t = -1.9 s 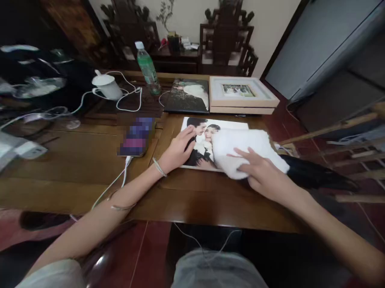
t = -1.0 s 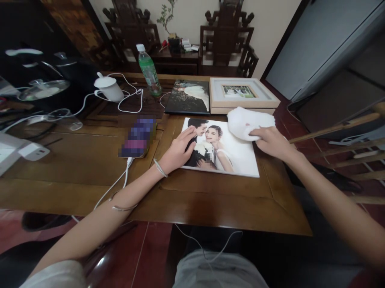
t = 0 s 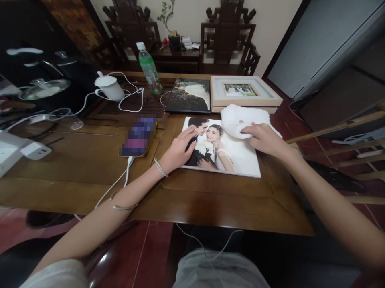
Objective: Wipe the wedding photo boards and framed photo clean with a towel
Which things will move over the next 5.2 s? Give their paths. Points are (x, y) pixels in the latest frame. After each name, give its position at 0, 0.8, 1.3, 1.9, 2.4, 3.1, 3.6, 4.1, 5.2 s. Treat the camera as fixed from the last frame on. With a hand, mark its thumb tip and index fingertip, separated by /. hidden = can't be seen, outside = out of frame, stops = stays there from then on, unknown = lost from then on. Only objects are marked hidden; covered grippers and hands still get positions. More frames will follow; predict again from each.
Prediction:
white towel: (247, 122) (235, 128) (238, 143) (233, 124) (231, 156) (223, 133) (242, 159) (250, 121) (249, 122)
left hand: (196, 142)/(201, 133) (195, 142)/(201, 133) (195, 142)/(201, 133) (195, 142)/(200, 130) (195, 142)/(200, 130) (190, 133)/(196, 122) (199, 141)/(200, 127) (198, 144)/(201, 131) (197, 144)/(202, 131)
right hand: (254, 138)/(237, 135) (244, 144)/(225, 146) (245, 165)/(225, 165) (238, 139)/(218, 140) (238, 180)/(219, 182) (215, 150)/(201, 144) (260, 182)/(236, 187) (258, 137)/(241, 134) (255, 141)/(237, 137)

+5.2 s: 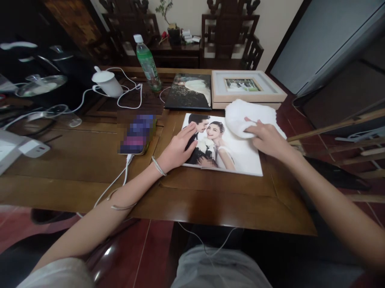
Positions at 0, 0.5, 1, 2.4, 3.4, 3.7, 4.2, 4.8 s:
white towel: (251, 119) (246, 160) (236, 117) (233, 161) (228, 157) (234, 123) (211, 114) (256, 165)
left hand: (197, 142)/(203, 128) (198, 142)/(202, 129) (198, 142)/(202, 128) (195, 140)/(201, 127) (194, 134)/(198, 121) (199, 142)/(200, 127) stops
right hand: (257, 139)/(239, 135) (259, 183)/(239, 186) (236, 135)/(218, 134) (241, 187)/(222, 190) (241, 177)/(221, 185) (236, 140)/(220, 141) (212, 124)/(201, 127) (271, 193)/(256, 202)

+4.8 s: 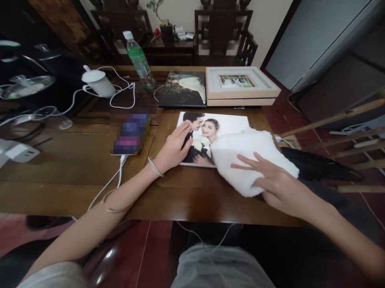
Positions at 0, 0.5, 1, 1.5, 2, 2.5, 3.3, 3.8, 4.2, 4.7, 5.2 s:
white towel: (251, 161) (248, 113) (258, 165) (244, 110) (256, 169) (241, 112) (231, 130) (231, 135) (226, 149) (221, 115) (231, 149)
right hand: (266, 188)/(252, 197) (259, 129)/(245, 129) (275, 192)/(265, 200) (256, 127)/(241, 125) (266, 199)/(252, 207) (246, 127)/(228, 125) (237, 149)/(218, 149) (232, 156)/(213, 155) (233, 169)/(212, 170) (219, 133)/(206, 136) (240, 170)/(217, 170)

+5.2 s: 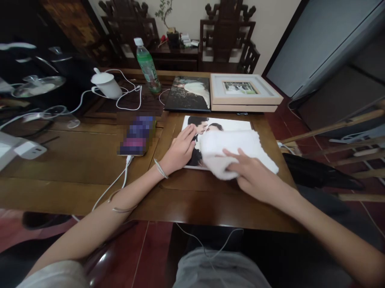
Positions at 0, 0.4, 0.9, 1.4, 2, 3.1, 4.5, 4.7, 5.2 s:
white towel: (235, 153) (218, 135) (239, 143) (205, 117) (259, 163) (249, 162) (243, 118) (245, 130) (238, 145)
left hand: (195, 142)/(199, 128) (190, 132)/(195, 117) (198, 142)/(203, 128) stops
right hand: (244, 175)/(221, 173) (213, 154)/(198, 153) (249, 164)/(227, 164) (205, 128)/(192, 129) (260, 192)/(248, 192) (252, 185)/(243, 191) (235, 125)/(240, 132) (239, 144)/(235, 147) (237, 162)/(224, 162)

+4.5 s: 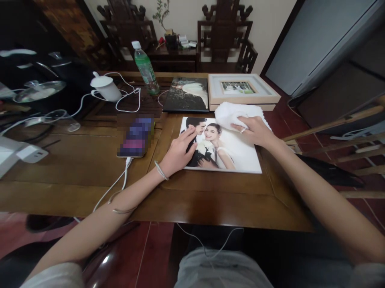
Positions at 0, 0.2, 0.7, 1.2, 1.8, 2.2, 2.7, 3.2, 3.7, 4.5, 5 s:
white towel: (241, 118) (243, 129) (236, 144) (232, 129) (226, 119) (230, 147) (229, 126) (218, 161) (219, 118) (255, 152) (240, 122)
right hand: (233, 125)/(238, 132) (237, 143)/(233, 146) (235, 162)/(222, 161) (223, 143)/(214, 143) (214, 127)/(212, 132) (225, 166)/(212, 165) (216, 137)/(209, 137) (227, 187)/(211, 191) (206, 122)/(209, 130) (254, 171)/(253, 176) (241, 128)/(250, 137)

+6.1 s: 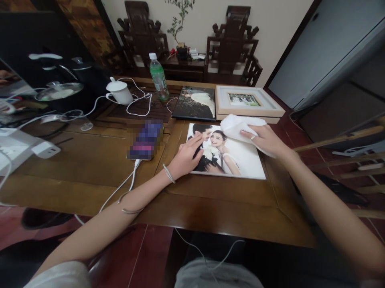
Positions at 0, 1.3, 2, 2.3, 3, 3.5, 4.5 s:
white towel: (243, 129) (247, 141) (232, 128) (232, 134) (236, 132) (220, 165) (237, 127)
left hand: (203, 150)/(209, 138) (203, 150)/(207, 138) (203, 150)/(207, 139) (203, 150)/(208, 138) (203, 149)/(208, 138) (194, 137)/(200, 127) (202, 149)/(208, 138)
right hand: (242, 132)/(249, 140) (239, 155)/(237, 160) (222, 132)/(224, 139) (222, 145)/(217, 149) (223, 139)/(219, 142) (227, 187)/(212, 192) (228, 127)/(226, 132)

